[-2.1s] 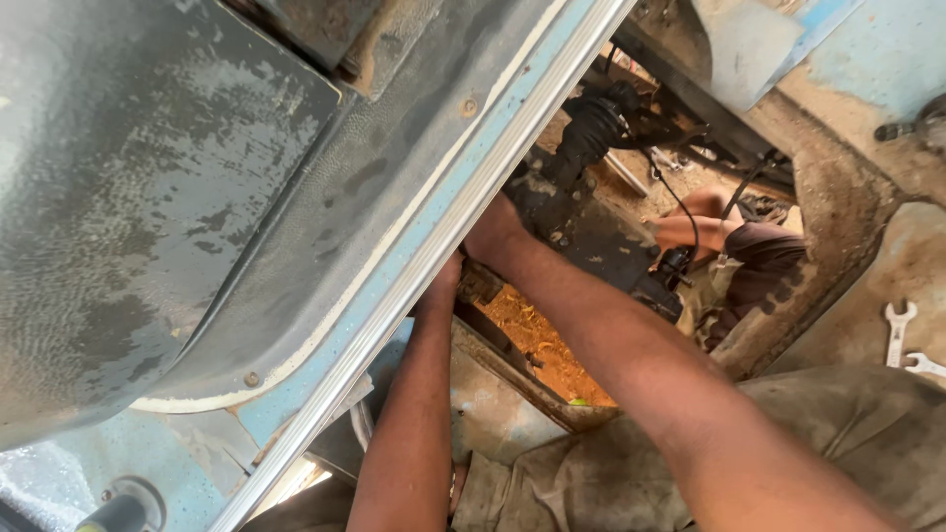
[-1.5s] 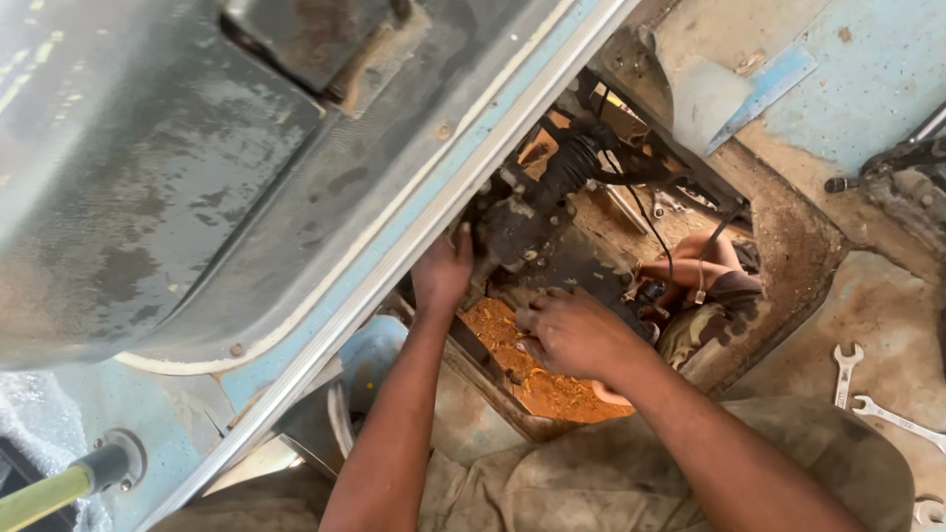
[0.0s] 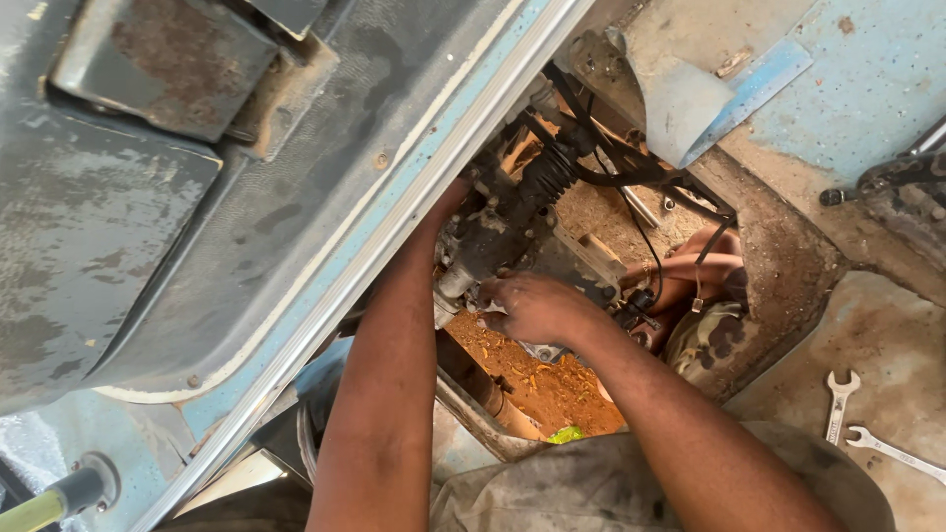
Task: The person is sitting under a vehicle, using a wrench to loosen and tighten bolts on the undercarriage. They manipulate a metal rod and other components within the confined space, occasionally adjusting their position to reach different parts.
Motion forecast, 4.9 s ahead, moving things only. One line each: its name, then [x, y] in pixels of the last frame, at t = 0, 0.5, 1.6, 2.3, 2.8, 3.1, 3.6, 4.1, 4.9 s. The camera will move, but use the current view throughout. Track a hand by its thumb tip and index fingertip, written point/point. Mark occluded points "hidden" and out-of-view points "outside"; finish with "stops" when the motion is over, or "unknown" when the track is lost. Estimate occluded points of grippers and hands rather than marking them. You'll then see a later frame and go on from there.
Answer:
left hand: [467, 165]/[452, 149] [469, 175]/[458, 171] [466, 173]/[452, 156] [452, 215]/[426, 206] [421, 250]/[377, 234] stops
right hand: [487, 325]/[484, 298] [494, 325]/[481, 290] [489, 322]/[485, 290] [551, 236]/[557, 231] [651, 172]/[643, 176] [636, 184]/[635, 191] [602, 200]/[611, 195] [581, 204]/[605, 187] [575, 200]/[595, 189]

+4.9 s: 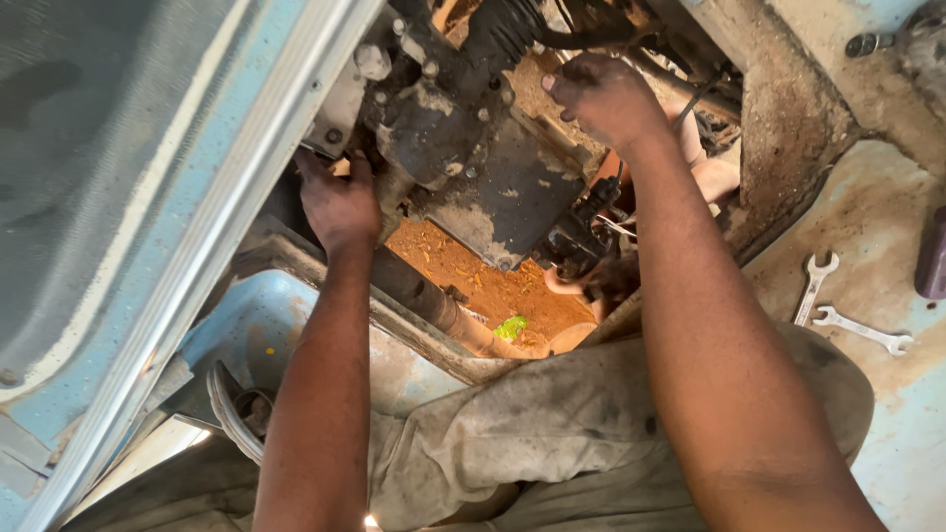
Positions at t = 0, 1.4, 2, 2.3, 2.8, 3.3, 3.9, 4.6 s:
left hand: [361, 158]/[296, 147] [360, 162]/[298, 156] [361, 158]/[299, 152] [362, 156]/[297, 150] [362, 157]/[297, 146] [358, 152]/[289, 141] [355, 149]/[291, 127] [354, 147]/[294, 123]
right hand: [545, 83]/[570, 68] [549, 76]/[562, 66] [550, 77]/[569, 58] [557, 73]/[569, 62] [604, 158]/[631, 171] [601, 177]/[623, 185] [612, 179]/[622, 182] [608, 179]/[621, 175]

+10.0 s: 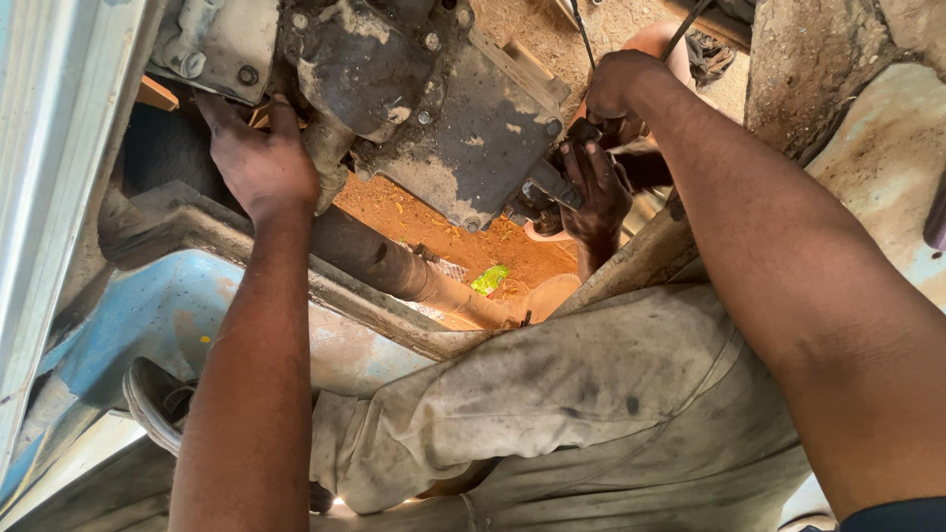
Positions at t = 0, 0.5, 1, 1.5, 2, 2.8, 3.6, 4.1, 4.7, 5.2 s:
left hand: [274, 105]/[190, 85] [274, 105]/[192, 80] [276, 107]/[196, 81] [274, 107]/[200, 84] [274, 105]/[193, 84] [279, 102]/[196, 85] [279, 103]/[195, 82] [282, 97]/[196, 81] [283, 101]/[208, 76] [283, 100]/[194, 76]
right hand: [598, 110]/[608, 113] [598, 116]/[603, 118] [605, 122]/[608, 125] [596, 114]/[602, 112] [595, 111]/[605, 109] [598, 115]/[603, 113] [594, 112]/[599, 114] [579, 121]/[588, 139] [579, 129]/[584, 144] [581, 122]/[588, 132]

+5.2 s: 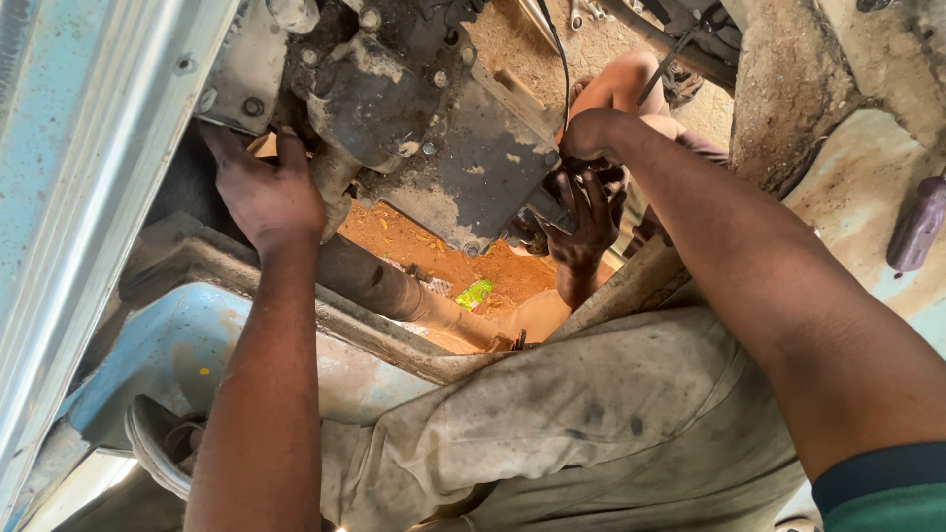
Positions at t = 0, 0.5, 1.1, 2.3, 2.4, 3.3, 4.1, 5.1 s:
left hand: [285, 134]/[197, 110] [284, 134]/[207, 111] [289, 130]/[208, 113] [285, 130]/[207, 104] [286, 132]/[208, 105] [285, 136]/[201, 112] [287, 142]/[200, 133] [287, 148]/[208, 139]
right hand: [567, 154]/[573, 163] [568, 151]/[571, 160] [583, 93]/[608, 74] [569, 108]/[587, 73] [567, 109]/[587, 69] [615, 124]/[623, 133] [586, 163]/[588, 165] [578, 151]/[577, 158]

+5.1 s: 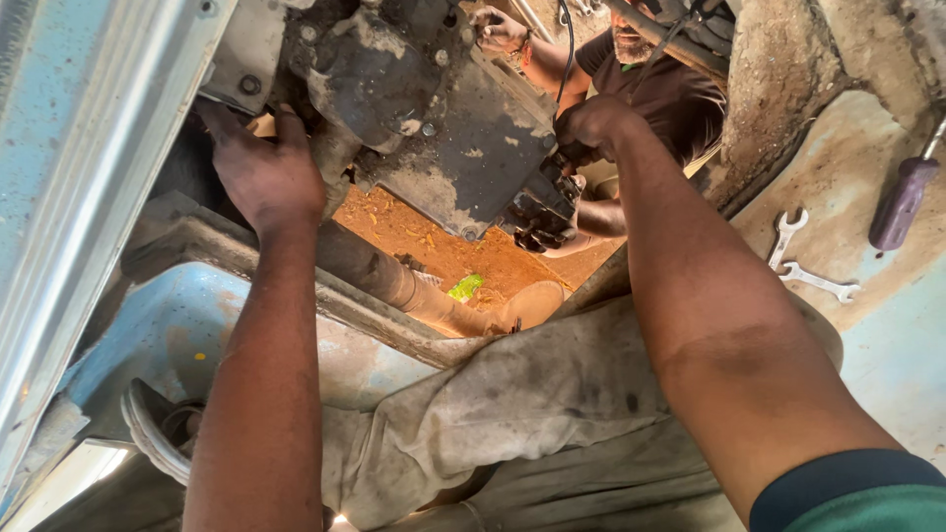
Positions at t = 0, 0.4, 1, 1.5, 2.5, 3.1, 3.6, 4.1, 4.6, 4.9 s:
dark metal gearbox assembly: [418, 105] [432, 106] [419, 96] [406, 101] [394, 97] [416, 86] stops
left hand: [285, 116]/[199, 103] [295, 113]/[228, 95] [286, 99]/[198, 79] [278, 89]/[189, 47] [275, 95]/[191, 67] [268, 92]/[191, 78] [275, 91]/[202, 97] [284, 95]/[178, 94] [286, 95]/[175, 93] [287, 89]/[206, 95]
right hand: [570, 134]/[569, 141] [566, 152]/[575, 160] [635, 53]/[659, 38] [625, 51]/[635, 25] [613, 46]/[628, 14] outside/[582, 2] outside/[621, 12] outside/[621, 3] outside outside

